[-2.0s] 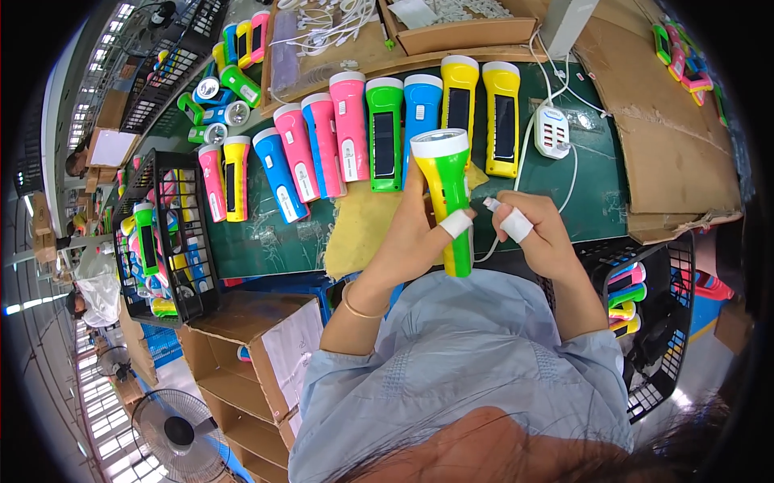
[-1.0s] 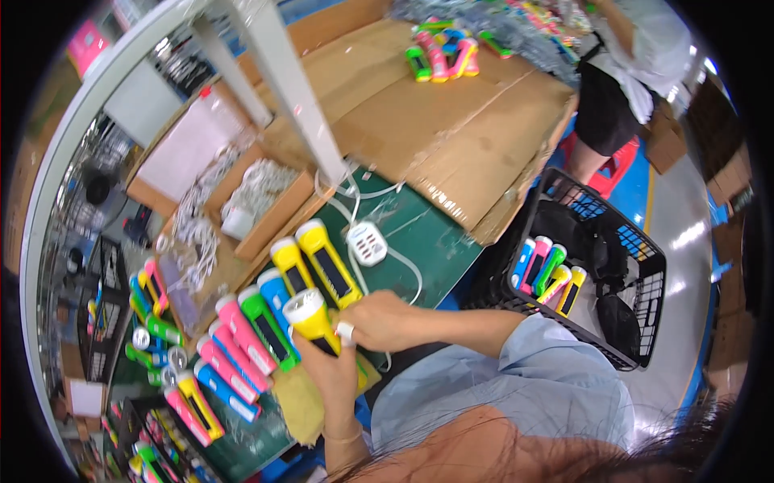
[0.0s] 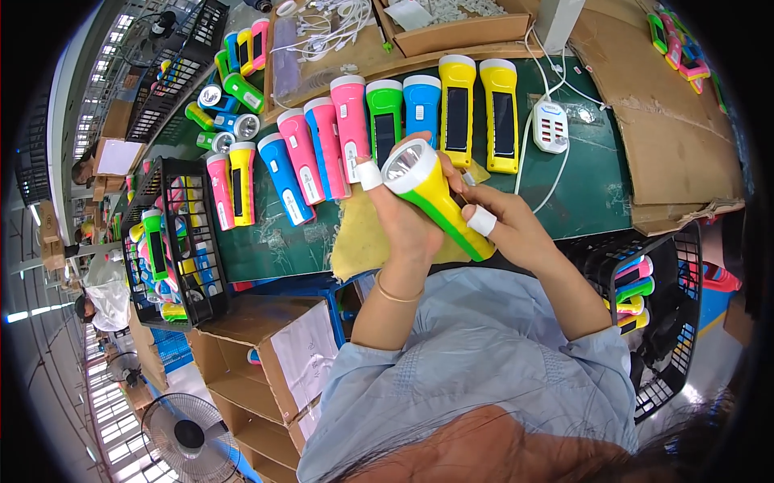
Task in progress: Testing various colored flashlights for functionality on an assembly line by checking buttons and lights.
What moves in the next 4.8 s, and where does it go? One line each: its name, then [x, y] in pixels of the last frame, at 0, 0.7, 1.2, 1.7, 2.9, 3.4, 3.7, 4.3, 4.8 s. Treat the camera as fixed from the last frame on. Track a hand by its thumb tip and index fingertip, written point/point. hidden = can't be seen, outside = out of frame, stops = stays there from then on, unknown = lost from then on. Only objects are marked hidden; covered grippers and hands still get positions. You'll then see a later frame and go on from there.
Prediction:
green and yellow flashlight: [440, 202] [531, 156] [671, 64] [671, 64] [671, 64] [671, 64] hidden hidden hidden
green flashlight with yellow back: [243, 92] [243, 92] [232, 71] [489, 141] [393, 98] [417, 168] [418, 168] [418, 191] [466, 260]
white charging cable: [518, 187] [489, 222] [492, 215] [492, 215] [490, 241] [484, 251] [487, 251] [504, 227] [513, 206]
left hand: [358, 158]/[431, 133] [393, 90]/[401, 78] [260, 82]/[237, 84] [488, 235]/[430, 157] [432, 101]/[361, 74] [423, 129]/[438, 130] [398, 132]/[429, 126] [357, 158]/[413, 146] [476, 273]/[474, 231]
right hand: [460, 220]/[456, 196] [566, 164]/[540, 164] [599, 157]/[588, 145] [488, 191]/[491, 162] [500, 189]/[492, 180] [462, 201]/[457, 191] [469, 211]/[465, 193] [475, 285]/[459, 276] [468, 251]/[464, 215]

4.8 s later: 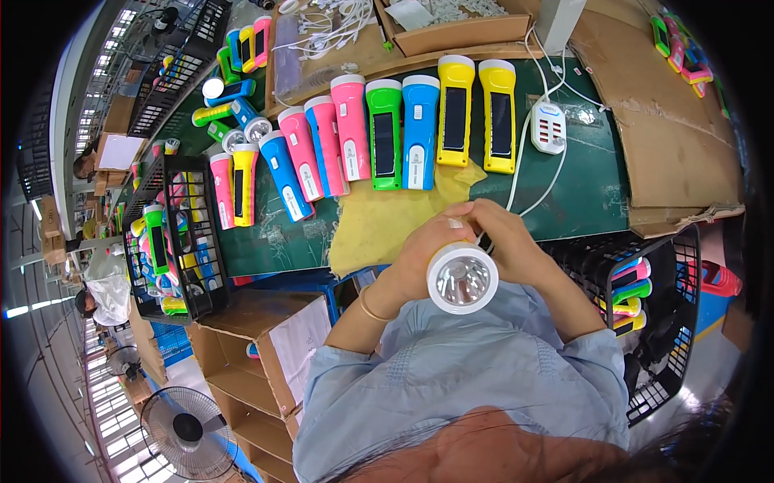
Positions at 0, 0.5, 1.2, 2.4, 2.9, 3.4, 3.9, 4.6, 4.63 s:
green flashlight with yellow back: [461, 260] [447, 215] [453, 202] [450, 196] [446, 195] [662, 133] [686, 146] stops
yellow flashlight with green back: [212, 115] [212, 115] [212, 115] [212, 115] [212, 115] [212, 115] [219, 85] [435, 211] [431, 209]
white charging cable: [509, 208] [490, 246] [484, 256] [492, 253] [492, 247] [519, 205] [491, 207] [510, 198] [511, 201]
left hand: [472, 272]/[471, 232] [469, 237]/[433, 174] [481, 217]/[440, 167] [387, 143]/[446, 144] [380, 149]/[447, 149] [279, 94]/[268, 83] [235, 96]/[226, 84] [460, 222]/[454, 184] [451, 205]/[448, 176]
right hand: [465, 251]/[462, 216] [502, 232]/[506, 239] [474, 210]/[488, 216] [449, 208]/[447, 192] [458, 220]/[454, 195] [661, 157]/[655, 145] [548, 190]/[519, 202] [462, 243]/[461, 214] [472, 235]/[468, 212]

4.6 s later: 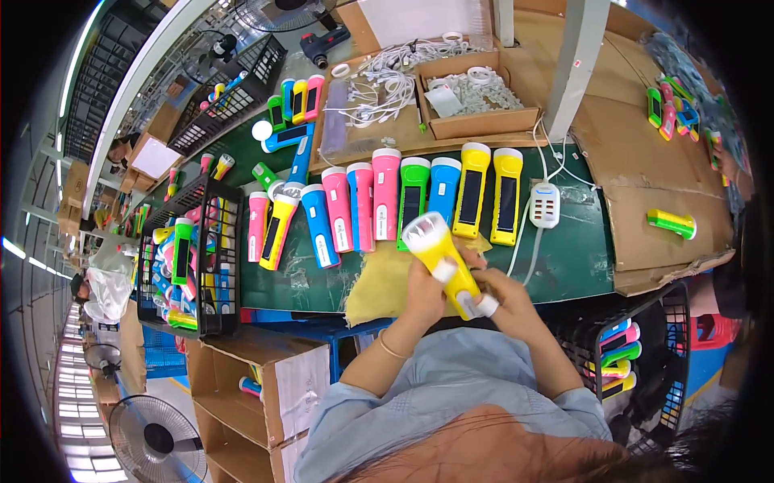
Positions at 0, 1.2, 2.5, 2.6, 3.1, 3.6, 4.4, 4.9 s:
yellow flashlight with green back: [446, 267] [472, 308] [463, 274] [461, 248] [435, 212] [422, 236] [446, 265] [455, 262]
white charging cable: [512, 263] [499, 294] [497, 299] [497, 298] [494, 297] [509, 273] [494, 302] [491, 302]
left hand: [462, 266]/[461, 243] [496, 312]/[490, 300] [464, 251]/[473, 238] [466, 234]/[462, 213] [432, 182]/[433, 174] [377, 212]/[428, 197] [466, 265]/[454, 239] [473, 276]/[444, 219]
right hand: [477, 295]/[474, 276] [459, 262]/[462, 259] [511, 271]/[504, 252] [514, 264]/[504, 254] [490, 254]/[490, 247] [454, 325]/[451, 305] [498, 274]/[492, 273] [485, 275]/[487, 287]

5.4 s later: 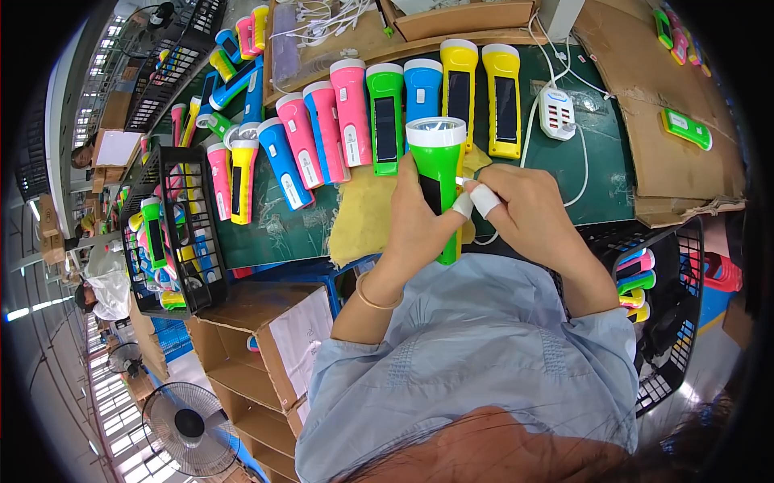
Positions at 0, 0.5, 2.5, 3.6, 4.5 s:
yellow flashlight with green back: [439, 188] [398, 161] [666, 86] stops
green and blue flashlight: [236, 85] [236, 85] [499, 155] [457, 169] [433, 150]
white charging cable: [493, 238] [498, 221] [485, 246] [508, 210] [496, 231]
left hand: [466, 197]/[436, 153] [401, 160]/[396, 120] [473, 239]/[438, 158] [463, 148]/[458, 122] [414, 109]/[437, 121]
right hand: [476, 194]/[485, 198] [530, 175]/[510, 146] [474, 189]/[499, 141] [521, 181]/[510, 174] [469, 168]/[462, 157]

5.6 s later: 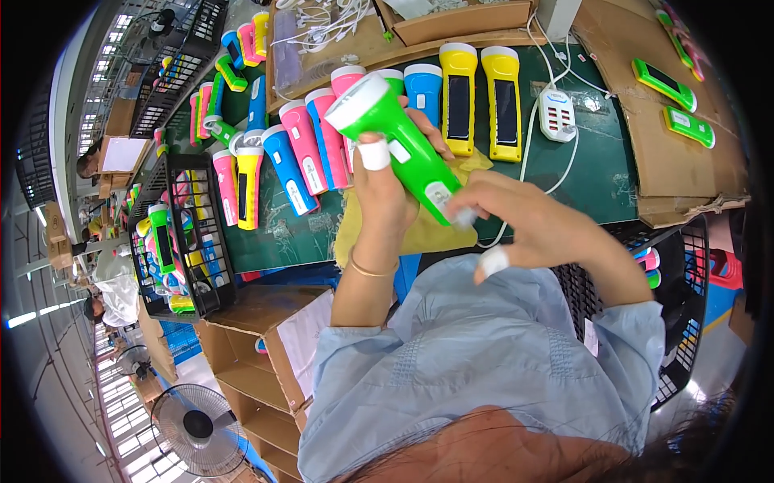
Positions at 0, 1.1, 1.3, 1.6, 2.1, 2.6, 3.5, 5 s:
green and blue flashlight: [403, 150] [422, 153] [432, 158] [405, 144] [433, 214] [468, 254] [450, 204] [454, 199]
white charging cable: [499, 234] [499, 237] [502, 239] [503, 227] [515, 203] [503, 228] [491, 243] [495, 246]
left hand: [359, 129]/[405, 105] [400, 115]/[422, 116] [425, 111]/[429, 113] [370, 117]/[408, 105] [386, 263]/[439, 172] [482, 266]/[474, 218] [478, 221]/[445, 168] [480, 206]/[429, 156]
right hand: [472, 263]/[455, 219] [480, 192]/[480, 186] [480, 184]/[478, 177] [480, 237]/[477, 214] [476, 256]/[462, 206] [476, 242]/[476, 204] [482, 219]/[492, 220] [481, 195]/[496, 196]

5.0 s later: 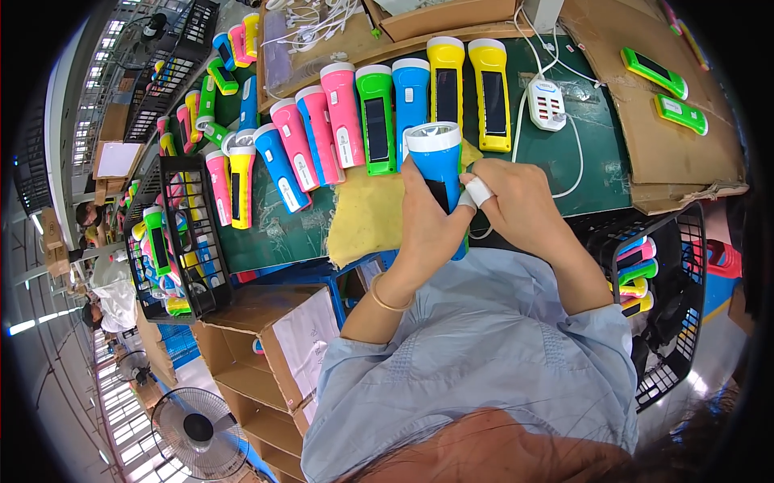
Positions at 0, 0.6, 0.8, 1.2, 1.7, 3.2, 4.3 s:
green and blue flashlight: [440, 188] [431, 179] [427, 179] [418, 173] [411, 167] [656, 86] [656, 86]
yellow flashlight with green back: [223, 76] [223, 76] [223, 76] [223, 76] [223, 76] [450, 91] [435, 135]
white charging cable: [485, 234] [512, 172] [487, 235] [486, 230] [511, 166] [486, 218] [496, 212]
left hand: [469, 197]/[416, 149] [384, 151]/[423, 138] [339, 144]/[425, 128] [344, 144]/[414, 127] [328, 149]/[381, 121] [405, 142]/[434, 134] [434, 112]/[435, 99]
right hand: [469, 184]/[484, 186] [475, 196]/[457, 162] [449, 201]/[437, 176] [432, 192]/[422, 169] [446, 193]/[455, 153] [457, 124]/[440, 113] [524, 176]/[519, 155]

